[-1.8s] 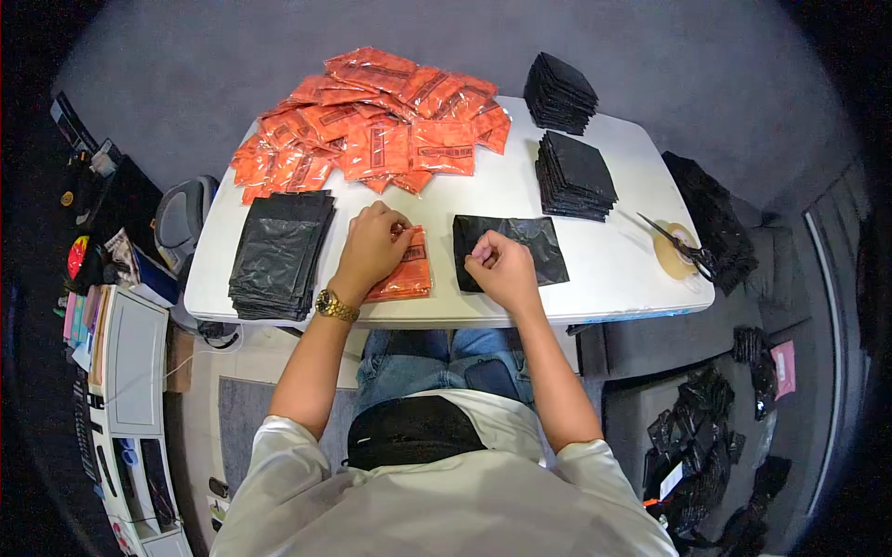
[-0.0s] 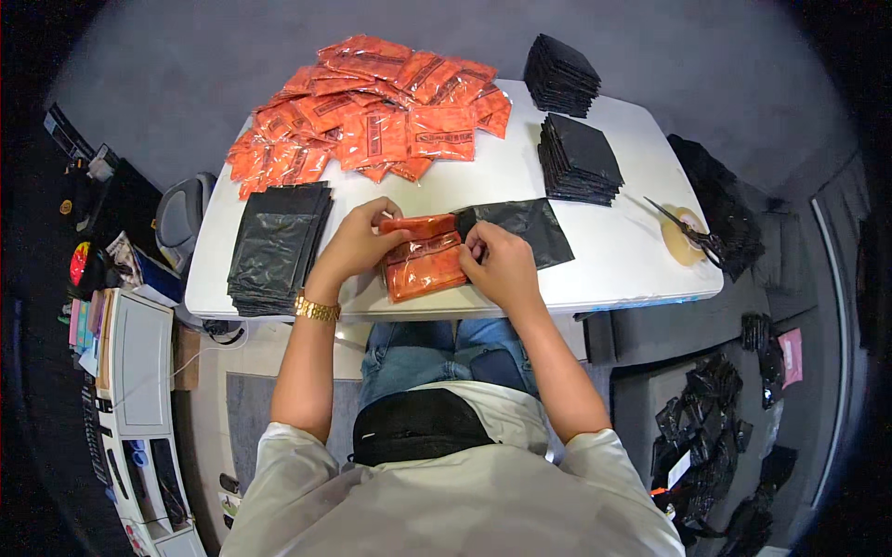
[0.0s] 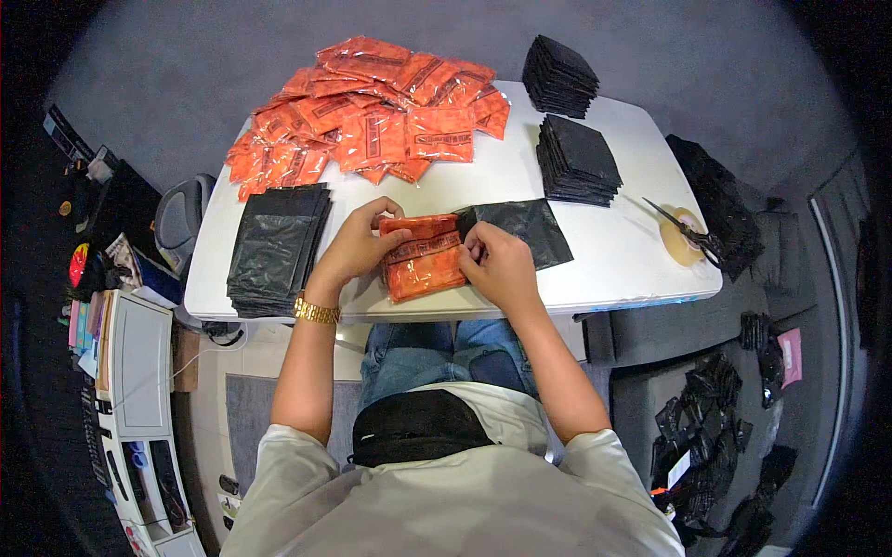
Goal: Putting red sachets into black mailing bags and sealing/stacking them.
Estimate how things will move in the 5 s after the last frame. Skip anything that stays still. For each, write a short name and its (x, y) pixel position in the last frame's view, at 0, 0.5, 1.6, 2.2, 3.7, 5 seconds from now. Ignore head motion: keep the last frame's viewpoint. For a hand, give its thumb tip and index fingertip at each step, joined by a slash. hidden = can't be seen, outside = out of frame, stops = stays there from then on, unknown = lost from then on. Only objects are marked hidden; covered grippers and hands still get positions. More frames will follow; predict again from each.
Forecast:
red sachet: (422, 258) (424, 247) (440, 263) (433, 248) (431, 240) (478, 176)
black mailing bag: (521, 231) (509, 221) (522, 232) (502, 220) (484, 241) (471, 212)
left hand: (410, 234)/(400, 222) (400, 225)/(402, 215) (429, 240)/(434, 229) (436, 241)/(428, 217) (420, 247)/(412, 233) (434, 193)/(444, 167)
right hand: (464, 249)/(474, 249) (469, 244)/(479, 248) (463, 242)/(473, 242) (461, 240)/(472, 243) (466, 210)/(465, 181) (506, 194)/(504, 172)

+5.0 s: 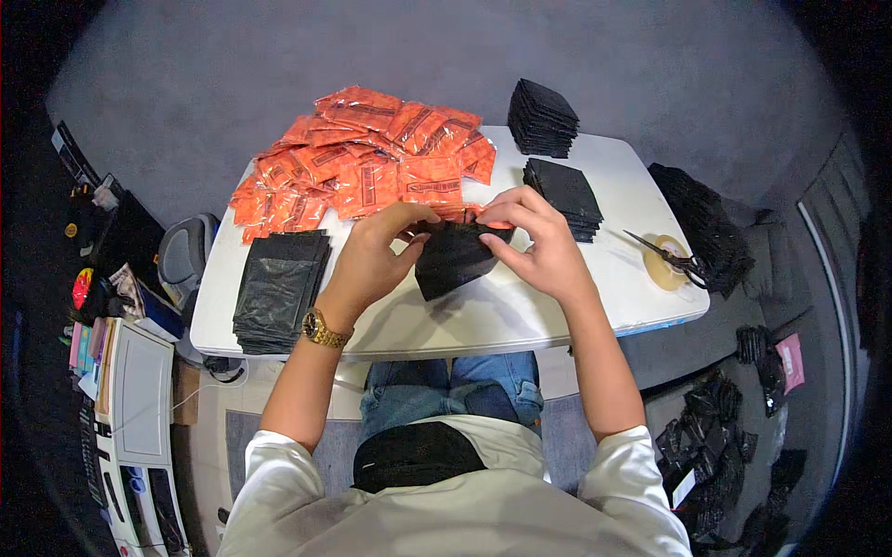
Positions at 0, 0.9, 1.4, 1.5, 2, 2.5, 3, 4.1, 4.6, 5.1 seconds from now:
black mailing bag: (459, 256) (460, 260) (460, 254) (459, 254) (454, 263) (456, 274) (465, 275) (456, 243) (467, 261) (474, 261)
left hand: (423, 240)/(432, 216) (422, 221)/(418, 211) (422, 219)/(418, 209) (419, 222)/(414, 211) (412, 243)/(412, 231) (424, 227)/(413, 212) (459, 257)/(449, 248) (423, 216)/(420, 205) (446, 248)/(445, 221) (439, 251)/(431, 234)
right hand: (489, 238)/(486, 219) (493, 228)/(503, 217) (499, 224)/(513, 214) (496, 227)/(512, 216) (505, 246)/(517, 231) (470, 224)/(472, 197) (490, 241)/(501, 214) (483, 215)/(495, 172) (481, 230)/(482, 200) (487, 231)/(485, 210)

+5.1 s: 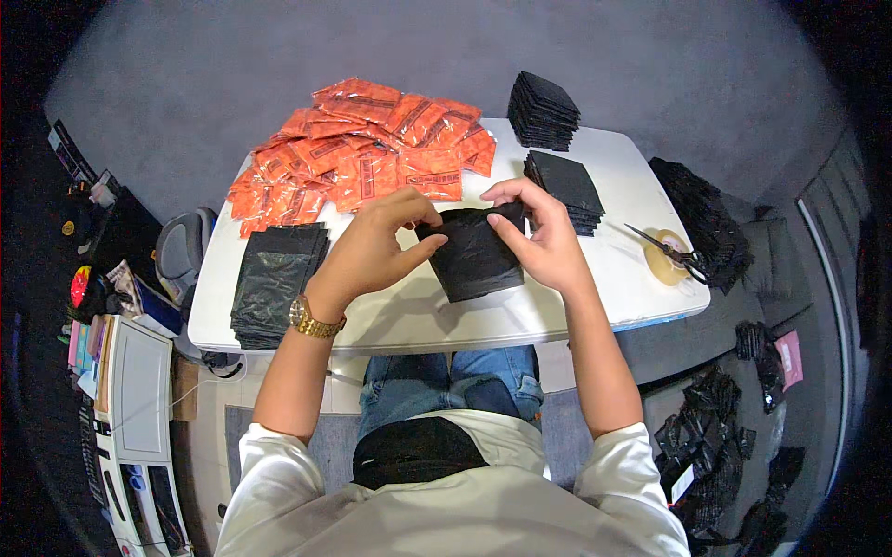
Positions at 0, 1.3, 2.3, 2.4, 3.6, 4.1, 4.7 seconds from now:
black mailing bag: (475, 253) (460, 249) (459, 237) (461, 236) (459, 258) (459, 249) (457, 259)
left hand: (440, 244)/(432, 227) (414, 233)/(416, 220) (422, 194)/(416, 189) (423, 195)/(416, 178) (433, 257)/(438, 211) (422, 223)/(420, 205) (415, 202)/(411, 200)
right hand: (488, 224)/(487, 202) (505, 229)/(510, 213) (505, 224)/(500, 245) (507, 224)/(502, 246) (474, 250)/(485, 215) (504, 228)/(511, 213) (493, 199)/(497, 196)

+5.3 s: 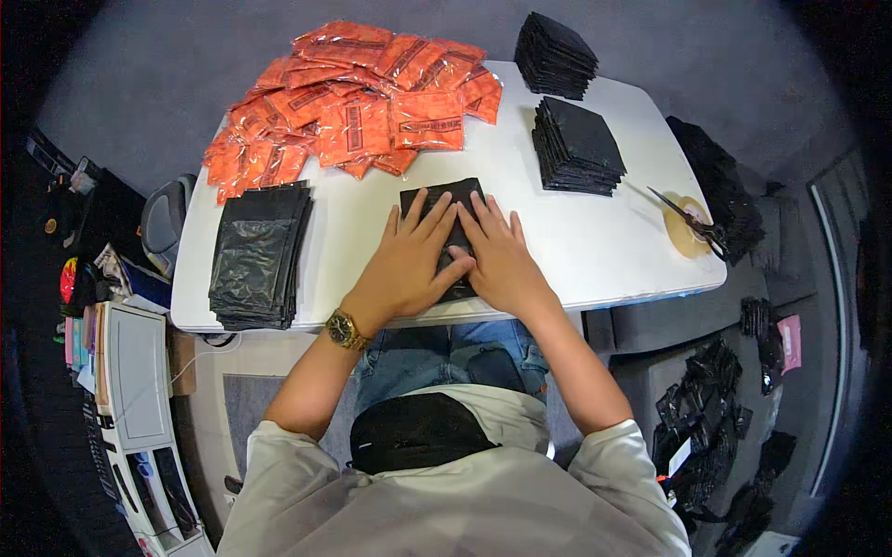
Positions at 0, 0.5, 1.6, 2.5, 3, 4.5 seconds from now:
black mailing bag: (450, 237) (451, 238) (455, 223) (460, 207) (443, 193) (482, 192)
left hand: (470, 264)/(451, 207) (471, 269)/(452, 205) (422, 220)/(386, 174) (410, 154)/(411, 146) (385, 147)/(388, 143) (445, 192)/(444, 164)
right hand: (455, 253)/(462, 206) (449, 252)/(464, 204) (484, 237)/(521, 171) (527, 152)/(541, 135) (494, 185)/(494, 200) (538, 138)/(536, 129)

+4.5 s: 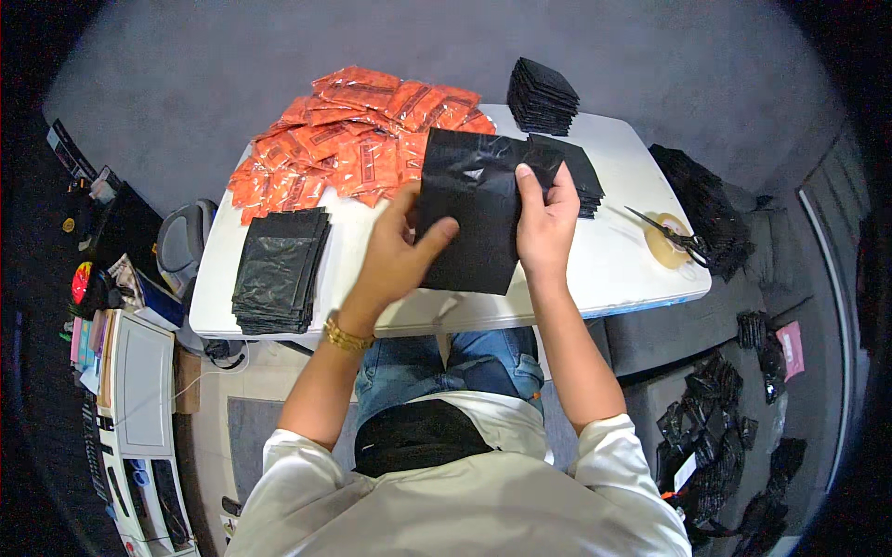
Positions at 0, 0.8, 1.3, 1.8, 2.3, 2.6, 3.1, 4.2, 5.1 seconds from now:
black mailing bag: (474, 212) (465, 213) (463, 228) (461, 266) stops
left hand: (444, 212)/(443, 190) (428, 193)/(432, 178) (421, 178)/(427, 174) (444, 250)/(435, 216) (477, 283)/(454, 231) (476, 282)/(454, 233) (476, 283)/(455, 233) (441, 358)/(456, 318) (477, 290)/(452, 240)
right hand: (517, 166)/(516, 159) (497, 191)/(504, 186) (498, 184)/(498, 192) (472, 247)/(480, 214) (455, 270)/(464, 232) (455, 270)/(464, 233) (454, 274)/(464, 232) (472, 343)/(472, 297) unknown

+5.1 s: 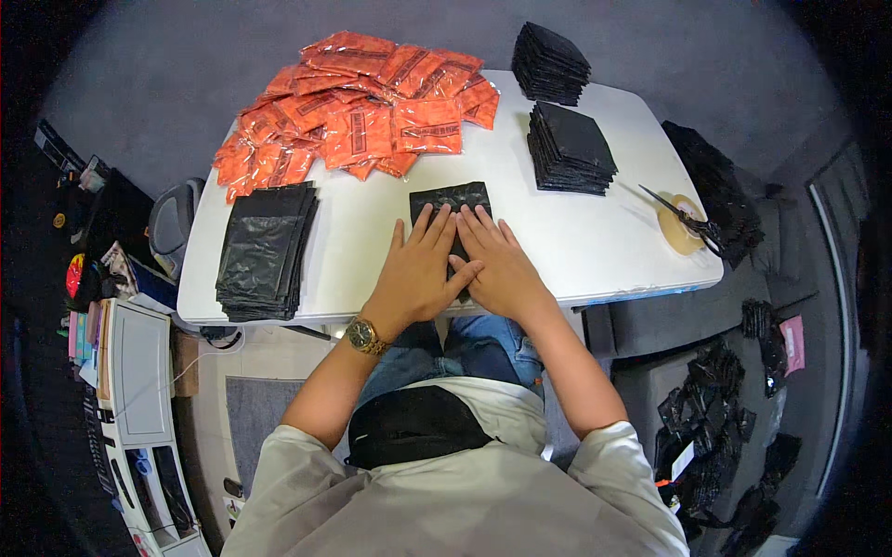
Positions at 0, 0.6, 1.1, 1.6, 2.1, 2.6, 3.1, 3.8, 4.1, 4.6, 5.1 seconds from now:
piece of clear tape: hidden hidden hidden hidden hidden hidden hidden hidden (625, 288) (629, 294) (575, 274)
left hand: (476, 269)/(450, 214) (464, 259)/(437, 211) (426, 227)/(397, 187) (390, 270)/(400, 254) (471, 234)/(443, 193) (474, 235)/(445, 191) (472, 233)/(444, 189) (595, 296)/(605, 276) (606, 294)/(612, 285) (606, 300)/(611, 295) (574, 269)/(571, 265)

